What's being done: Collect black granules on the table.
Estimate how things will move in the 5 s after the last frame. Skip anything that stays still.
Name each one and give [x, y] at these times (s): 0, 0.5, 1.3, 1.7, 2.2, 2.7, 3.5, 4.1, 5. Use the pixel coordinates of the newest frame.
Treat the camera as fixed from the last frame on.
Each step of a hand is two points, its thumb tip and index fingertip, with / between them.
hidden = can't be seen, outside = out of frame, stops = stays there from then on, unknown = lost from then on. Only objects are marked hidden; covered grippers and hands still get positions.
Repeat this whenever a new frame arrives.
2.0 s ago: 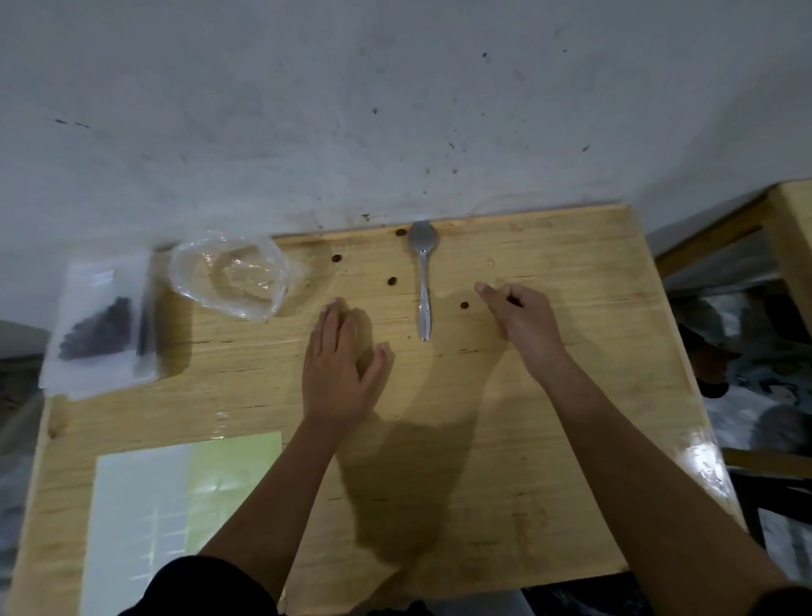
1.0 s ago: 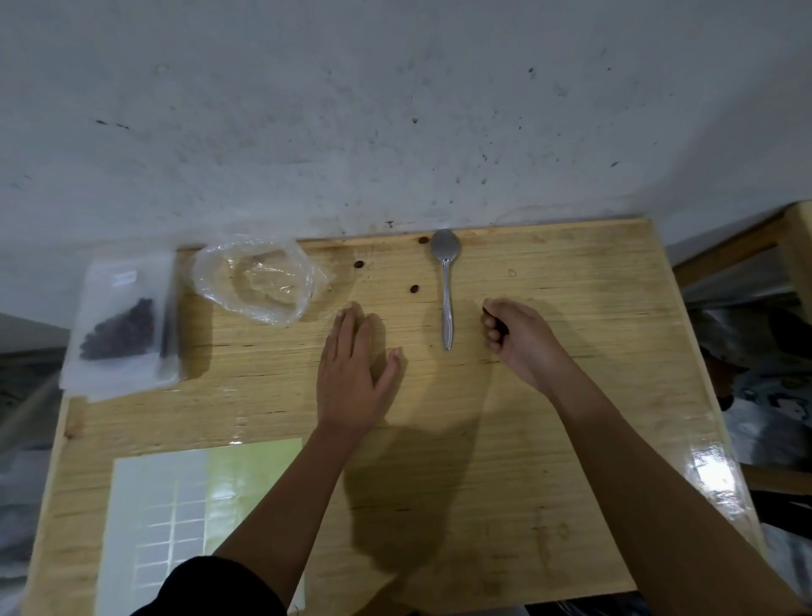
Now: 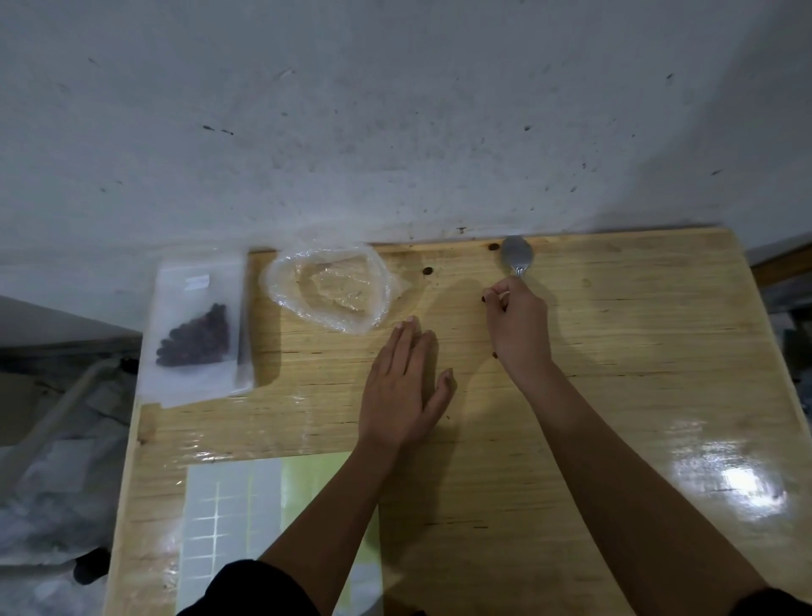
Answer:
handful of black granules: hidden hidden [525, 365] [528, 411] [524, 418] [519, 425] [528, 409] [536, 396] [517, 404]
black granule: [495, 356] [495, 356] [495, 356] [495, 356] [479, 401] hidden hidden hidden hidden
black granule: hidden hidden hidden [485, 442] [485, 442] [485, 442] [481, 352] [490, 369] [485, 365]
left hand: [445, 368]/[425, 328] [444, 369]/[425, 328] [444, 370]/[426, 331] [441, 376]/[428, 335] [429, 400]/[423, 353] stops
right hand: [489, 287]/[487, 295] [476, 294]/[486, 291] [516, 338]/[519, 344] [517, 376]/[525, 398] [469, 407]/[483, 406] [520, 389]/[516, 402] [484, 339]/[490, 342] [527, 354]/[531, 378] [487, 362]/[494, 357]

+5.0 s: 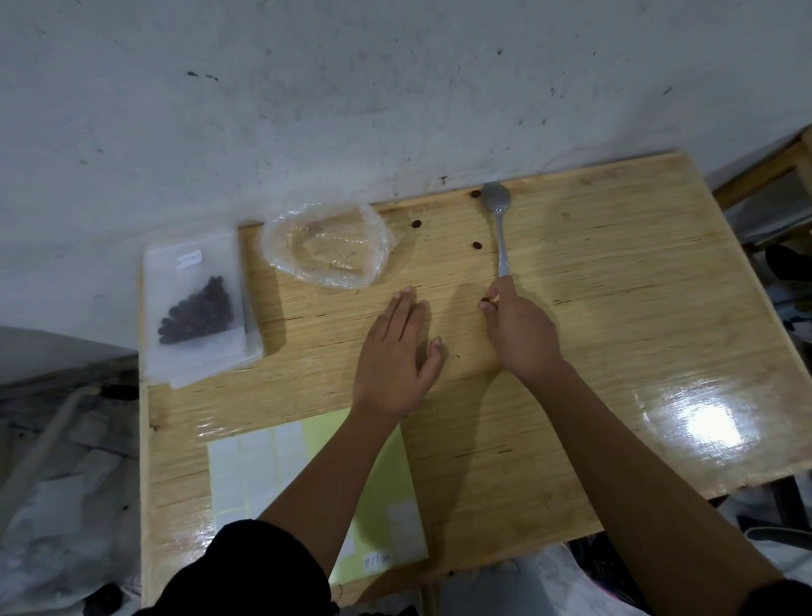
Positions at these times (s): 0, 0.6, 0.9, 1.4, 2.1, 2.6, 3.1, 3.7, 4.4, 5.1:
handful of black granules: [522, 327] [511, 334] hidden hidden hidden [493, 343] hidden hidden hidden hidden
right hand: [485, 299]/[491, 295] [508, 316]/[503, 319] [510, 294]/[492, 309] [495, 297]/[498, 291] [489, 297]/[483, 307] [485, 310]/[486, 333] [491, 244]/[491, 247] [471, 239]/[472, 250] [432, 209]/[419, 224] [424, 227]/[417, 214]

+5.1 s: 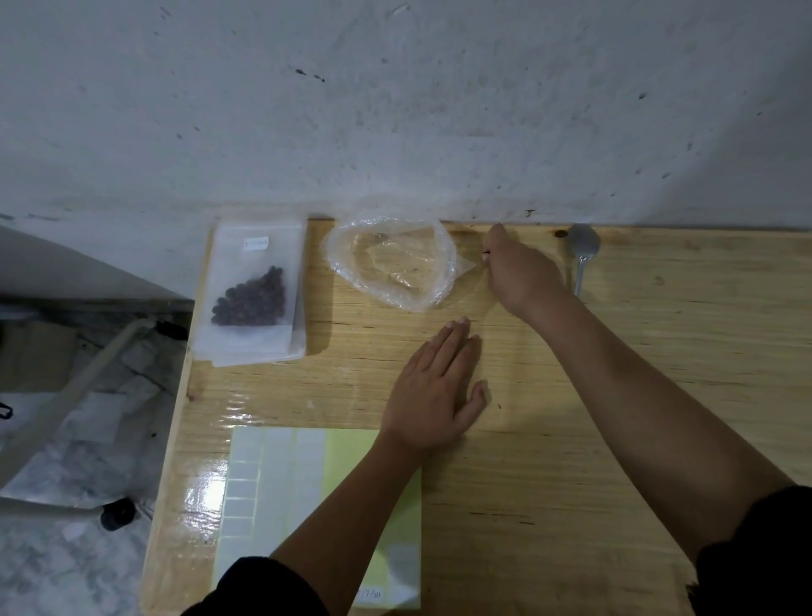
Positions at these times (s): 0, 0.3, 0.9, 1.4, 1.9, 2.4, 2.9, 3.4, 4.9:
black granule: [561, 232] [561, 232] [561, 232] [561, 232] [560, 235] [559, 237] [558, 239] hidden [512, 263]
right hand: [495, 258]/[491, 242] [502, 251]/[499, 264] [537, 328]/[531, 341] [565, 252]/[550, 260] [566, 231]/[576, 220] [565, 235]/[571, 216] [567, 242]/[574, 239] [564, 236]/[570, 229] [516, 262]/[530, 255]

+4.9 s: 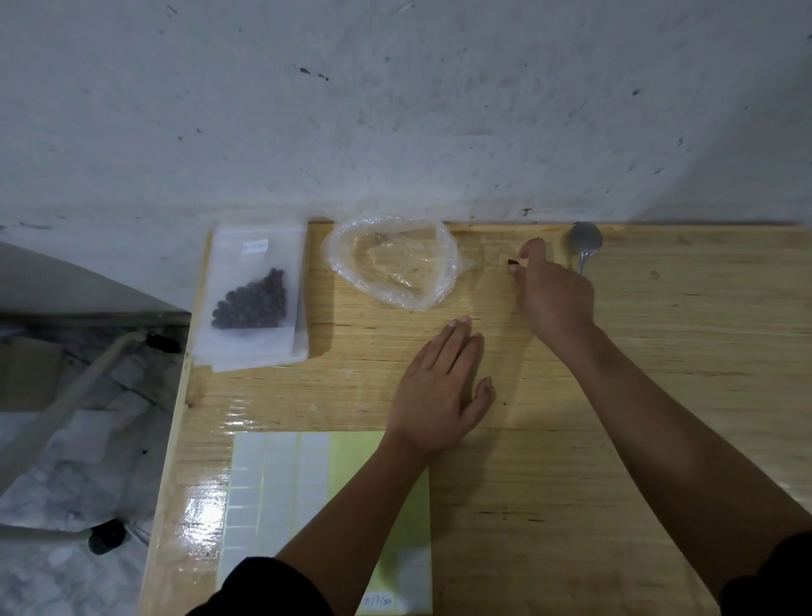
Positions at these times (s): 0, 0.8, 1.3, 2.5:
clear plastic bag: [395, 262] [395, 262] [404, 265] outside
black granule: [513, 262] [528, 288] hidden hidden
left hand: [484, 379]/[474, 336] [426, 320]/[428, 297] [353, 252]/[349, 227] outside
right hand: [517, 261]/[530, 253] [530, 286]/[533, 287] [576, 370]/[576, 371] outside

